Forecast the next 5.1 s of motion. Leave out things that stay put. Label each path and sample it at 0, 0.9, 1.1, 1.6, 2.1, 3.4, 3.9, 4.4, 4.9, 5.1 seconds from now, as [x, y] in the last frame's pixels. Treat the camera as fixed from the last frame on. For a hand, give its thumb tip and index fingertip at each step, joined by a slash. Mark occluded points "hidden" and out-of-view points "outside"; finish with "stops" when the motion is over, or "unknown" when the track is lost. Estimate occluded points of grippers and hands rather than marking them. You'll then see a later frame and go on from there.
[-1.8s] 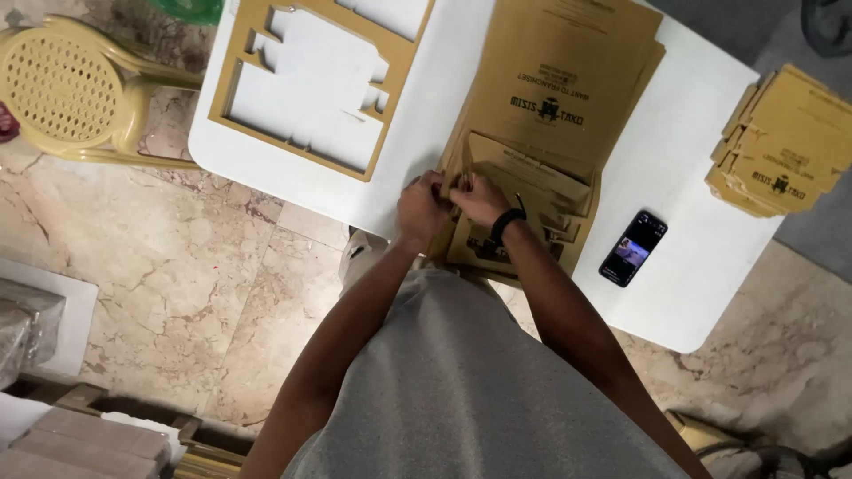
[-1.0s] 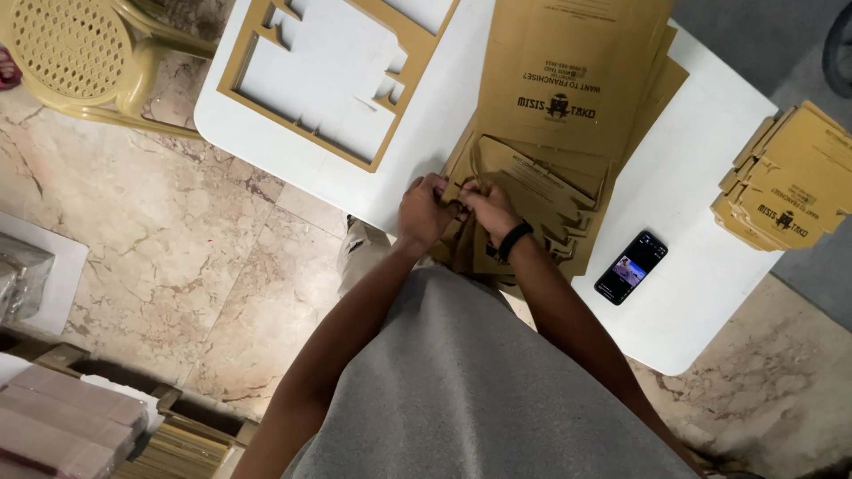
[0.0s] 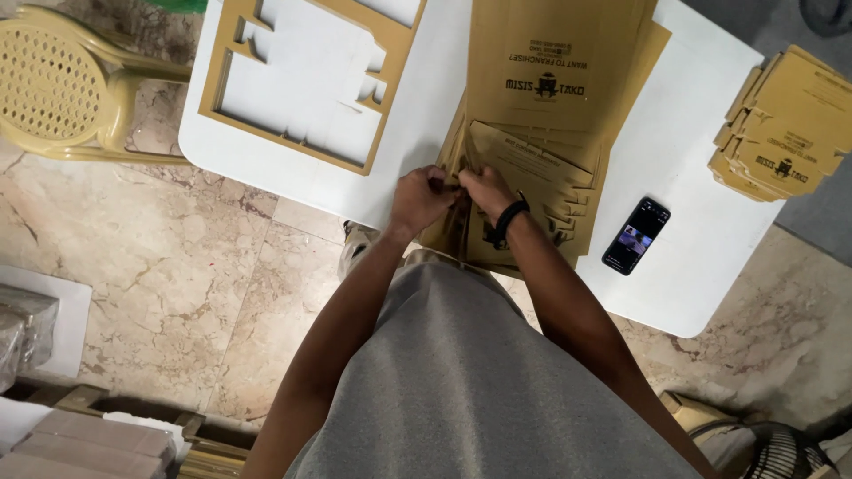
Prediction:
right hand: [459, 179]/[470, 174] [432, 171]/[453, 174] [448, 171]/[455, 175] [452, 173]/[450, 186] [448, 170]/[448, 189] [451, 168]/[456, 185] [453, 184]/[459, 195] [457, 188]/[460, 200] [451, 178]/[454, 186] [444, 171]/[459, 174]

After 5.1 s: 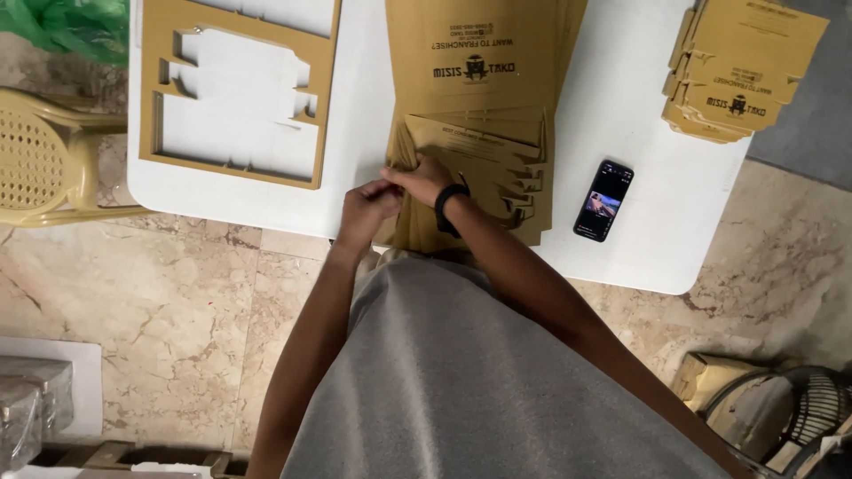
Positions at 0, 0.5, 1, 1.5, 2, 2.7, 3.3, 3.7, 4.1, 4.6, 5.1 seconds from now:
bunch of brown die-cut cardboard sheets: [474, 113] [475, 113] [477, 114] [475, 112] [477, 109] [480, 110] [482, 110] [483, 107] [484, 108] [493, 102] [490, 101]
left hand: [402, 192]/[403, 184] [395, 189]/[393, 185] [393, 194]/[393, 184] [394, 188]/[390, 186] [399, 185]/[394, 183] [399, 186]/[395, 181] [410, 198]/[396, 187] [413, 197]/[394, 185] [405, 153]/[391, 153] stops
right hand: [377, 173]/[401, 173] [381, 177]/[403, 170] [396, 188]/[408, 194] [411, 192]/[414, 197] [392, 162]/[400, 189] [398, 166]/[413, 183] [399, 158]/[413, 175] [404, 159]/[422, 174] [407, 168]/[424, 181] [418, 161]/[444, 173] [419, 142]/[440, 162]

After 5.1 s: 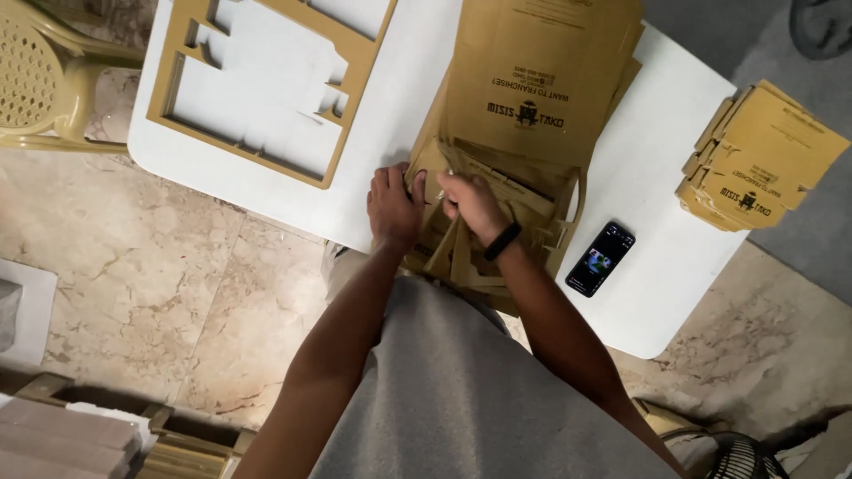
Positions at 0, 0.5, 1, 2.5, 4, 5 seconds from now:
bunch of brown die-cut cardboard sheets: [516, 149] [491, 161] [500, 170] [507, 159] [503, 163] [514, 171]
left hand: [424, 174]/[406, 168] [377, 200]/[392, 200] [431, 248]/[402, 219] [420, 209]/[418, 194] [417, 205]/[418, 193] [462, 242]/[463, 210]
right hand: [437, 174]/[454, 199] [394, 183]/[427, 173] [426, 219]/[431, 185] [536, 239]/[543, 231] [530, 251]/[532, 238] [531, 247]/[526, 239]

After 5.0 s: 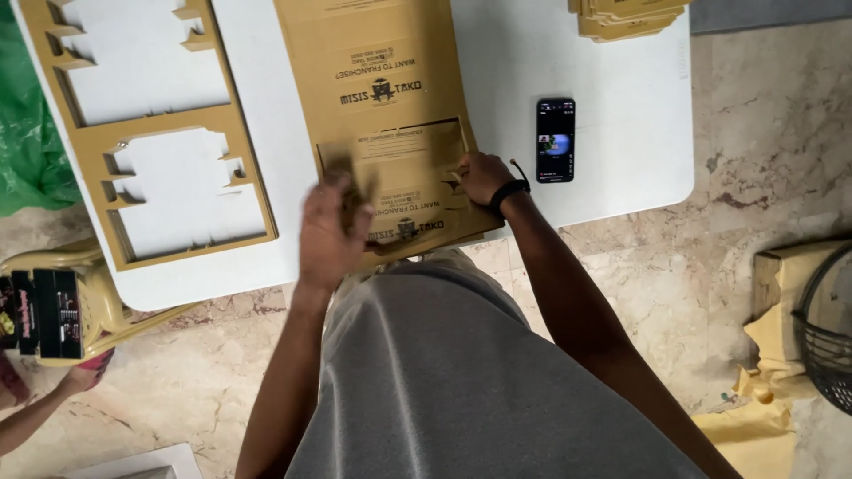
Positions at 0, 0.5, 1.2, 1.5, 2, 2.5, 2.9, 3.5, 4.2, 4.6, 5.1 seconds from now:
left hand: [367, 204]/[352, 178] [414, 255]/[412, 232] [420, 239]/[418, 224] [416, 205]/[411, 196] [412, 206]/[406, 196] [410, 196]/[408, 184] [413, 207]/[407, 194] [416, 209]/[407, 193] [414, 207]/[412, 193] [413, 202]/[410, 187] [413, 171]/[406, 167]
right hand: [466, 173]/[462, 170] [464, 176]/[460, 166] [523, 148]/[524, 131] [477, 250]/[477, 239] [436, 245]/[439, 243] [428, 223]/[442, 230] [417, 248]/[428, 229] [428, 232]/[430, 235] [430, 235]/[429, 236] [434, 222]/[440, 220] [417, 214]/[422, 216]

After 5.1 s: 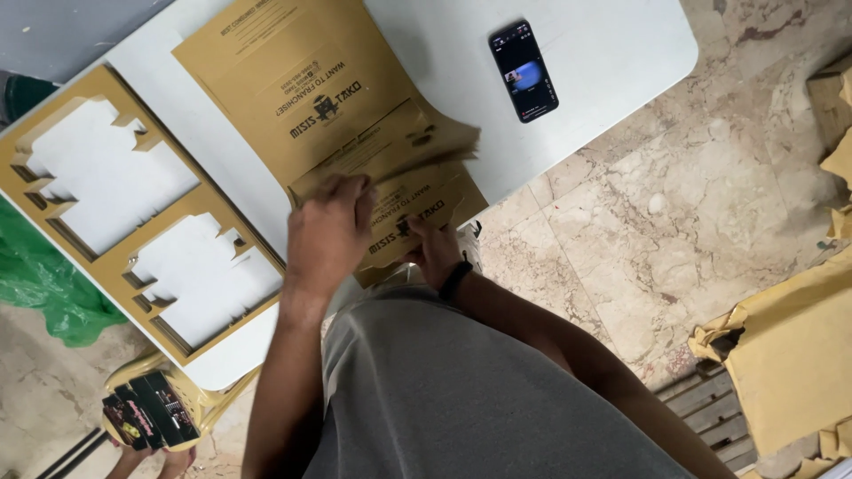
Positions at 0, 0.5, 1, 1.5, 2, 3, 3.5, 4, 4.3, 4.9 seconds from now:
bunch of brown die-cut cardboard sheets: [339, 126] [331, 124] [340, 138] [332, 142] [332, 142] [340, 150] [340, 142] [336, 128] [322, 129] [1, 57]
bunch of brown printed box blanks: [406, 204] [398, 211] [605, 229] [464, 234] [451, 144] outside outside stops
left hand: [372, 188]/[366, 185] [336, 153]/[331, 154] [427, 260]/[419, 241] [399, 231]/[379, 273] [396, 194]/[398, 239] [437, 254]/[418, 236] [424, 258]/[418, 235] [421, 253]/[425, 253] [349, 168]/[356, 171] unknown
right hand: [407, 215]/[416, 212] [450, 228]/[443, 220] [648, 271]/[682, 232] [581, 242]/[578, 191] [553, 182]/[537, 149] outside outside [636, 179]/[635, 186] [604, 178]/[595, 187] [548, 164]/[539, 162]

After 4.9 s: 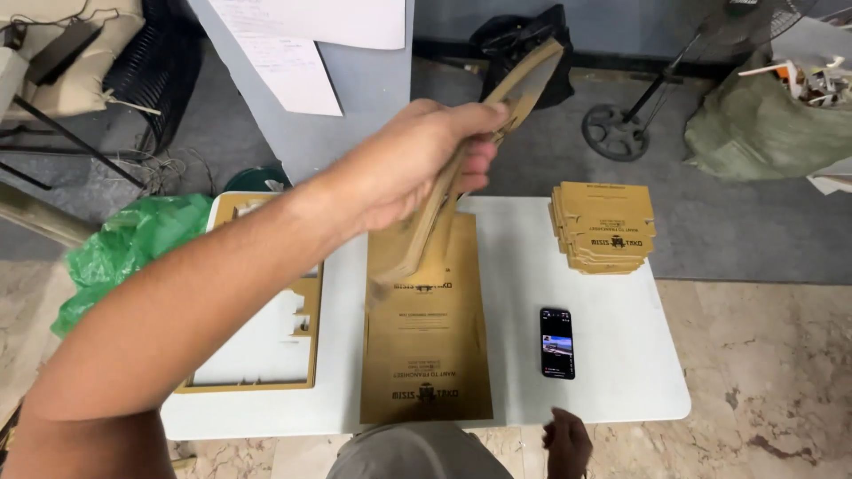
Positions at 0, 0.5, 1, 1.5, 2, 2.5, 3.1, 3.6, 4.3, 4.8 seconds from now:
bunch of brown die-cut cardboard sheets: [433, 213] [511, 309] [472, 316] [449, 288] [409, 319] [423, 321] [424, 322] [421, 323] stops
left hand: [505, 111]/[504, 135] [226, 84]/[418, 154] unknown
right hand: [556, 415]/[550, 410] [506, 377]/[538, 342] [452, 332]/[458, 299] [491, 341]/[488, 341] [463, 386]/[465, 383] [463, 381]/[469, 378] [480, 392]/[501, 384] [408, 370]/[405, 385] [373, 346]/[373, 358] [376, 349]/[379, 360]

